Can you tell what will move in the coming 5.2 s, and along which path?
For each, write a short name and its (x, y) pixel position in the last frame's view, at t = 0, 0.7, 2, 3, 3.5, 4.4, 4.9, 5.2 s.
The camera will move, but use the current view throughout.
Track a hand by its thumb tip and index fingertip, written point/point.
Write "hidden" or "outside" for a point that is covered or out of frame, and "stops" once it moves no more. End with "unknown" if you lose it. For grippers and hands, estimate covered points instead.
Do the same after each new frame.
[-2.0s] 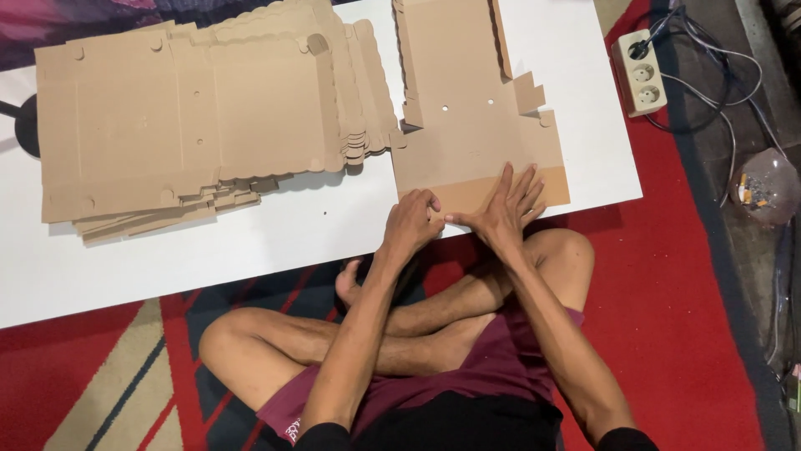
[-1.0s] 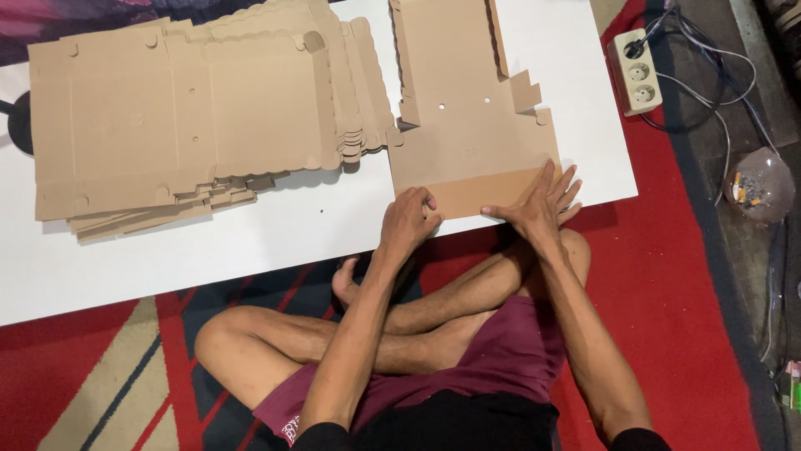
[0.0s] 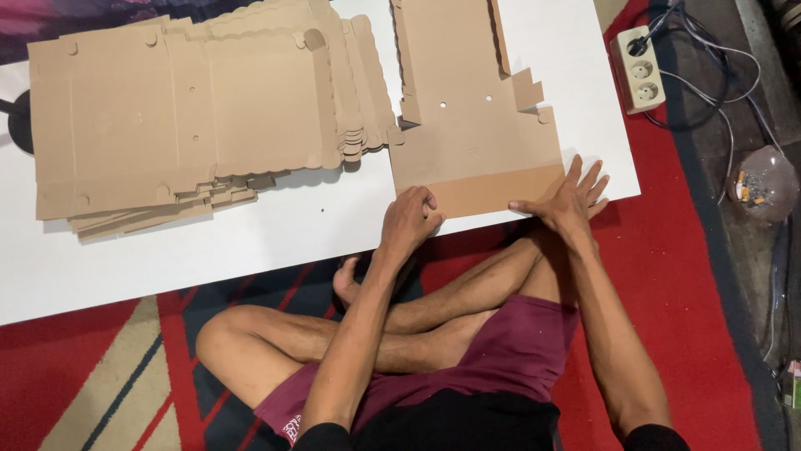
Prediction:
right hand: (511, 209)/(581, 156) (531, 209)/(585, 159) (445, 220)/(500, 173) (466, 220)/(538, 161) (488, 215)/(561, 161) (514, 213)/(592, 165) (527, 210)/(599, 164) (540, 210)/(603, 165)

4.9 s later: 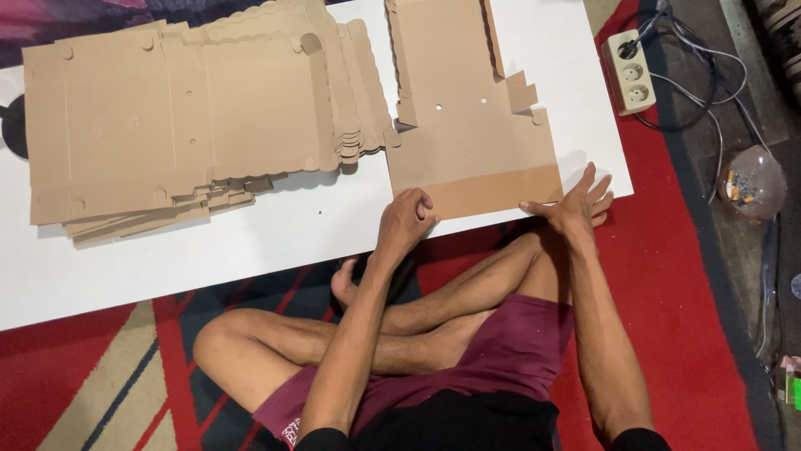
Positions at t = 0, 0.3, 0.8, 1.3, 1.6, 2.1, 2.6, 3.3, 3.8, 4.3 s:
right hand: (523, 209)/(594, 164) (537, 210)/(597, 165) (434, 225)/(485, 181) (442, 225)/(516, 172) (447, 222)/(522, 171) (469, 218)/(546, 170) (493, 215)/(566, 166) (510, 214)/(560, 167) (528, 210)/(572, 164) (456, 221)/(497, 178)

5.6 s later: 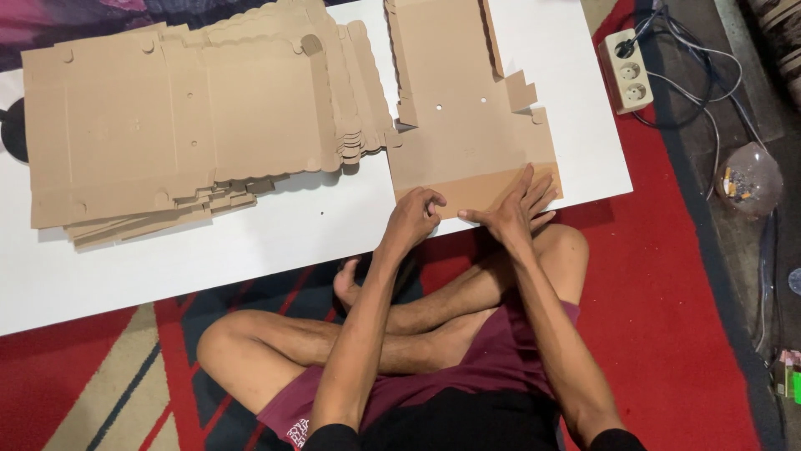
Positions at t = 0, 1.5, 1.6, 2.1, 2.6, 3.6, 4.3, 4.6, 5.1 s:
right hand: (459, 219)/(533, 166) (505, 210)/(579, 162) (505, 210)/(579, 163) (510, 210)/(579, 165) (518, 207)/(576, 163) (529, 202)/(565, 170) (441, 219)/(498, 167) (466, 216)/(535, 167) (503, 210)/(579, 168)

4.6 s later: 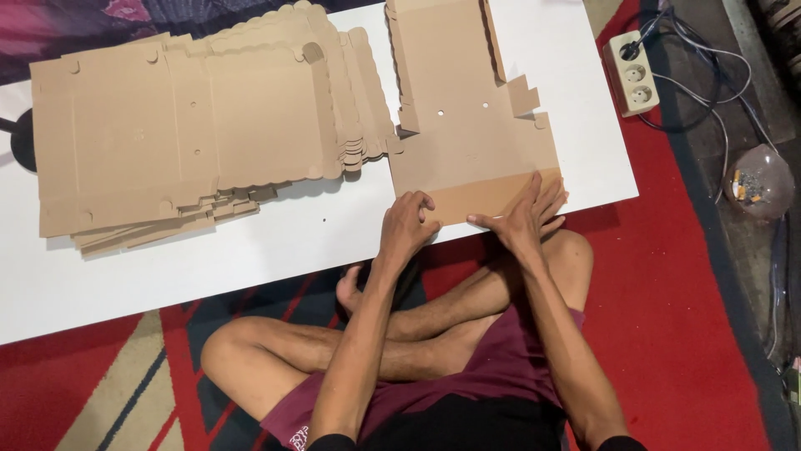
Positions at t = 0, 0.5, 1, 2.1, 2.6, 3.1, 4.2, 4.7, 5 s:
partly folded brown cardboard box blank: (467, 119) (467, 118) (468, 118) (471, 120) (513, 112) (524, 103) (562, 127) stops
left hand: (435, 226)/(431, 210) (435, 227)/(432, 210) (435, 227)/(431, 211) (440, 230)/(432, 193) (451, 202)/(457, 167) (417, 187)/(410, 170) (453, 199)/(446, 183) (449, 211)/(450, 195) (453, 210)/(451, 194)
right hand: (468, 223)/(538, 173) (506, 217)/(582, 173) (523, 215)/(595, 171) (537, 212)/(568, 183) (581, 209)/(593, 198) (533, 245)/(537, 242) (469, 188)/(477, 168) (457, 222)/(481, 198) (459, 219)/(503, 185)

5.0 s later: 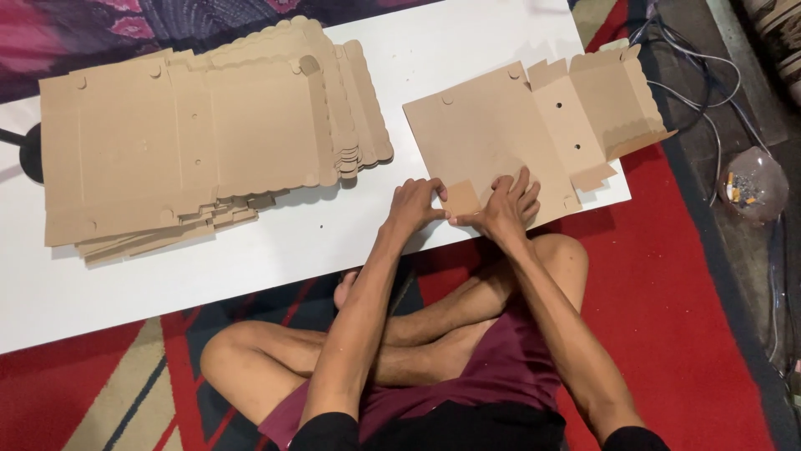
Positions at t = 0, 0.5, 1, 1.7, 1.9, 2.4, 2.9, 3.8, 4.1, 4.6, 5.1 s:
left hand: (446, 215)/(444, 199) (444, 223)/(442, 200) (441, 225)/(443, 201) (442, 215)/(441, 201) (442, 215)/(441, 201) (442, 220)/(439, 200) (479, 213)/(441, 195) (451, 221)/(439, 198) (445, 230)/(439, 201) (457, 219)/(441, 199) (458, 221)/(440, 202)
right hand: (452, 224)/(495, 189) (480, 217)/(509, 188) (481, 213)/(501, 189) (450, 223)/(489, 189) (458, 220)/(491, 189) (480, 214)/(496, 195) (478, 203)/(500, 200) (476, 203)/(499, 199) (462, 214)/(497, 201) (479, 214)/(496, 199) (476, 210)/(494, 201)

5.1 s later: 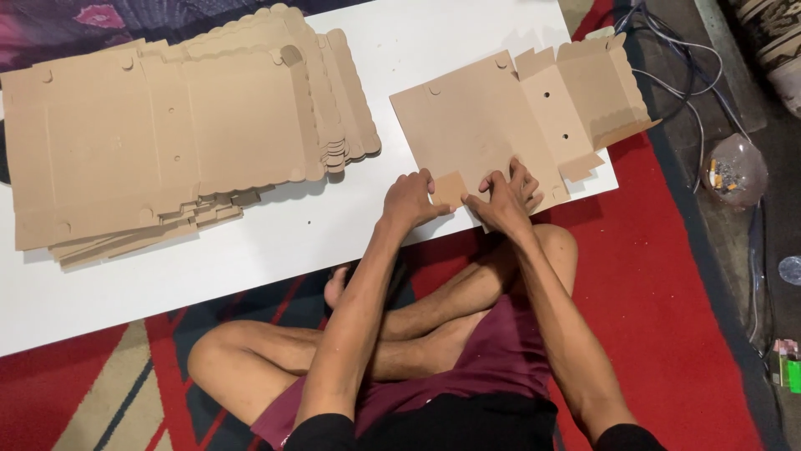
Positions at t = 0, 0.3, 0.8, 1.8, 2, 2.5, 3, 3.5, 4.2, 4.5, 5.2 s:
partly folded brown cardboard box blank: (536, 123) (536, 123) (536, 123) (534, 132) (529, 140) (515, 149) (484, 129) (457, 130) (460, 123) (468, 114) (486, 112)
left hand: (449, 213)/(430, 194) (437, 217)/(431, 193) (420, 195)/(422, 182) (408, 129)/(395, 116) (418, 134)/(409, 127) (423, 149)/(414, 149) (393, 188)/(392, 202) (426, 214)/(423, 222) (440, 214)/(431, 213) (467, 192)/(465, 200) (419, 107)/(416, 111)
right hand: (467, 201)/(485, 192) (466, 203)/(485, 192) (477, 205)/(489, 197) (532, 222)/(577, 199) (525, 231)/(572, 204) (531, 239)/(569, 203) (536, 210)/(559, 175) (537, 147)/(550, 118) (544, 219)/(547, 191) (513, 242)/(502, 219) (553, 238)/(537, 216)

